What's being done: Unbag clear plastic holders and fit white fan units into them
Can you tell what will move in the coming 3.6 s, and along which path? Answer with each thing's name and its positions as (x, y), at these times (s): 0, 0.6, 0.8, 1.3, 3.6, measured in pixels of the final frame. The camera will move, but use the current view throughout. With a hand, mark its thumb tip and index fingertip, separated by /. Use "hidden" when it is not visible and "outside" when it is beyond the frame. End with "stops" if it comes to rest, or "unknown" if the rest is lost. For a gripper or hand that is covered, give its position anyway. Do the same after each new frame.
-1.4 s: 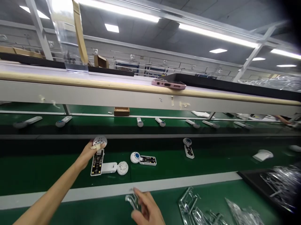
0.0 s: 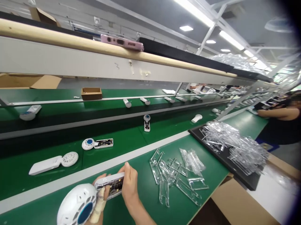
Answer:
white fan unit: (92, 197) (96, 181) (110, 147) (108, 128) (68, 141)
white fan unit: (54, 163) (54, 163) (54, 163) (23, 155) (131, 178)
white fan unit: (97, 144) (97, 144) (97, 144) (97, 144) (40, 163)
clear plastic holder: (111, 186) (113, 174) (118, 149) (115, 133) (70, 145)
left hand: (106, 176)/(106, 169) (110, 169)/(110, 167) (82, 161)/(74, 153) (46, 165)/(41, 155) (46, 147)/(41, 142)
right hand: (128, 161)/(119, 176) (127, 153)/(121, 169) (127, 139)/(123, 147) (113, 140)/(112, 140) (151, 151)/(148, 151)

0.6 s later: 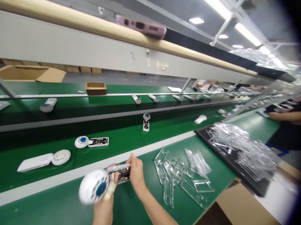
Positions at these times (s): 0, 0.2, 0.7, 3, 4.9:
white fan unit: (104, 181) (116, 145) (115, 126) (76, 138) (76, 138)
white fan unit: (45, 161) (45, 161) (38, 156) (135, 175) (135, 175)
white fan unit: (92, 142) (92, 142) (92, 142) (47, 158) (123, 136)
clear plastic holder: (120, 174) (124, 147) (121, 131) (78, 142) (78, 142)
clear plastic holder: hidden hidden hidden (153, 152) (127, 142)
left hand: (117, 169)/(116, 165) (89, 158)/(81, 149) (53, 159)/(49, 149) (53, 142)/(49, 137) (123, 134)/(121, 137)
right hand: (135, 153)/(127, 168) (133, 137)/(128, 145) (119, 137)/(118, 138) (158, 152)/(154, 151) (154, 161)/(156, 163)

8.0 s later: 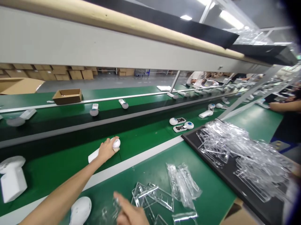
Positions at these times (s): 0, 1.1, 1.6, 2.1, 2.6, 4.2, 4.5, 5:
white fan unit: (80, 212) (80, 212) (80, 212) outside outside (86, 168) outside outside
white fan unit: (104, 150) (89, 183) (74, 149) (49, 156) (49, 156) (49, 156) hidden hidden
white fan unit: (183, 127) (183, 127) (183, 127) (183, 127) (183, 127) (183, 127) (183, 127) (144, 147)
clear plastic holder: (111, 211) (108, 182) (84, 155) (56, 159) (56, 159) hidden hidden hidden
clear plastic holder: hidden hidden (139, 204) (141, 196) outside (82, 176) hidden hidden
clear plastic holder: hidden hidden hidden hidden hidden (168, 184) (160, 170) (172, 168)
left hand: (117, 148)/(118, 138) (101, 192)/(99, 177) (85, 147)/(80, 148) (100, 224)/(99, 206) (85, 214)/(90, 199) (91, 151)/(78, 153) (143, 144)/(141, 138) (147, 148)/(139, 139)
right hand: (118, 213)/(113, 193) (124, 174)/(111, 182) (145, 189)/(140, 188) (147, 193)/(144, 188) outside/(113, 216) (163, 192)/(149, 184) (160, 174)/(152, 174) (162, 173)/(158, 165)

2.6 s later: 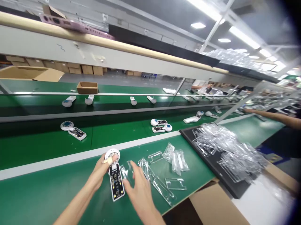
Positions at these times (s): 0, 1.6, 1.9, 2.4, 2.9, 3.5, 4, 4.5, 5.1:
white fan unit: (115, 174) (117, 133) (82, 144) (82, 144) (82, 144) (82, 144) (82, 144) hidden hidden
white fan unit: (162, 129) (162, 129) (162, 129) (153, 127) (159, 127) (148, 135) (101, 122) (93, 125) (93, 125)
white fan unit: (159, 122) (159, 122) (159, 122) (159, 122) (159, 122) (159, 122) (159, 122) (124, 120) (145, 127)
clear plastic holder: (126, 171) (108, 142) hidden hidden hidden hidden hidden hidden hidden
clear plastic holder: hidden (167, 151) (163, 142) (172, 139) (164, 131) (157, 135) (108, 126) (95, 129) (95, 129)
clear plastic holder: hidden hidden hidden hidden hidden (153, 165) (147, 164) (146, 150) (146, 134)
left hand: (117, 154)/(115, 153) (114, 127)/(105, 127) (150, 129)/(148, 126) (153, 132)/(147, 126) (150, 124)/(141, 125) (143, 138)/(137, 138) (95, 126)/(87, 129) (118, 121)/(110, 120) (142, 120)/(136, 122)
right hand: (129, 177)/(132, 161) (161, 164)/(152, 157) (161, 150)/(155, 150) (163, 148)/(160, 145) (147, 143)/(148, 133) (148, 136)/(141, 143) (150, 175)/(143, 169) (149, 154)/(144, 155) (142, 143)/(143, 131)

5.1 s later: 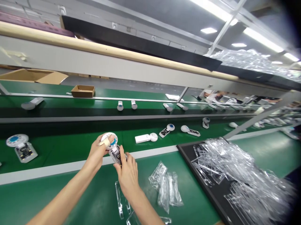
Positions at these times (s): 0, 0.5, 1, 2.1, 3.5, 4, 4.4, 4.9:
white fan unit: (112, 146) (115, 155) (88, 133) (80, 134) stops
white fan unit: (146, 137) (146, 137) (146, 137) (127, 146) hidden (92, 129) stops
white fan unit: (166, 131) (166, 131) (166, 131) (166, 131) (166, 131) (132, 131) (145, 131) (132, 153)
clear plastic holder: (116, 154) (127, 160) (90, 141) (72, 142) hidden hidden hidden hidden
clear plastic holder: (122, 200) (122, 200) (120, 196) (129, 154) hidden hidden hidden hidden
clear plastic holder: hidden outside hidden hidden outside (113, 193) (131, 176) (137, 174)
left hand: (115, 135)/(112, 135) (126, 154)/(122, 149) (97, 128)/(89, 127) (115, 136)/(118, 135) unknown
right hand: (118, 162)/(121, 146) (136, 149)/(127, 154) (124, 203)/(116, 192) (131, 160)/(133, 148) (136, 216)/(139, 208) (115, 204)/(118, 195) (137, 182)/(128, 170) (135, 180)/(125, 170)

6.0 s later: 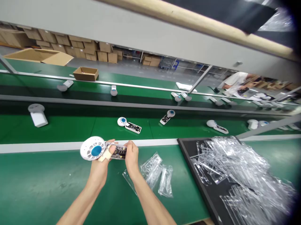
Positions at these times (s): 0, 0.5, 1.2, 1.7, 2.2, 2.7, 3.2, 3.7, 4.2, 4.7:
white fan unit: (103, 149) (80, 116) (59, 123) (59, 123) hidden hidden hidden hidden hidden hidden
white fan unit: (129, 125) (129, 125) (121, 125) (118, 138) (131, 165) (137, 124) stops
clear plastic holder: (118, 151) (85, 122) (63, 125) (63, 125) hidden hidden hidden hidden hidden hidden
clear plastic holder: (130, 181) (131, 181) (123, 134) (124, 146) (132, 164) (119, 128) stops
clear plastic bag: (150, 169) (150, 169) (150, 169) (150, 169) (150, 169) (150, 169) (149, 177) (155, 156) (137, 190) (137, 173)
clear plastic bag: (166, 181) (166, 181) (166, 181) (166, 181) (166, 181) (166, 181) (163, 187) (173, 170) (174, 177) (159, 170)
clear plastic holder: hidden hidden hidden hidden hidden hidden hidden hidden (166, 183) (159, 186)
left hand: (115, 147)/(112, 141) (89, 116)/(79, 113) (121, 119)/(116, 117) (122, 137)/(124, 134) (138, 158)/(133, 154) unknown
right hand: (131, 141)/(123, 147) (135, 182)/(124, 176) (125, 142)/(128, 129) (126, 157)/(129, 140) (151, 150)/(139, 157) (165, 173)/(164, 164) (161, 169)/(159, 170) (182, 171)/(182, 176) (185, 165)/(186, 170) (174, 162)/(171, 163)

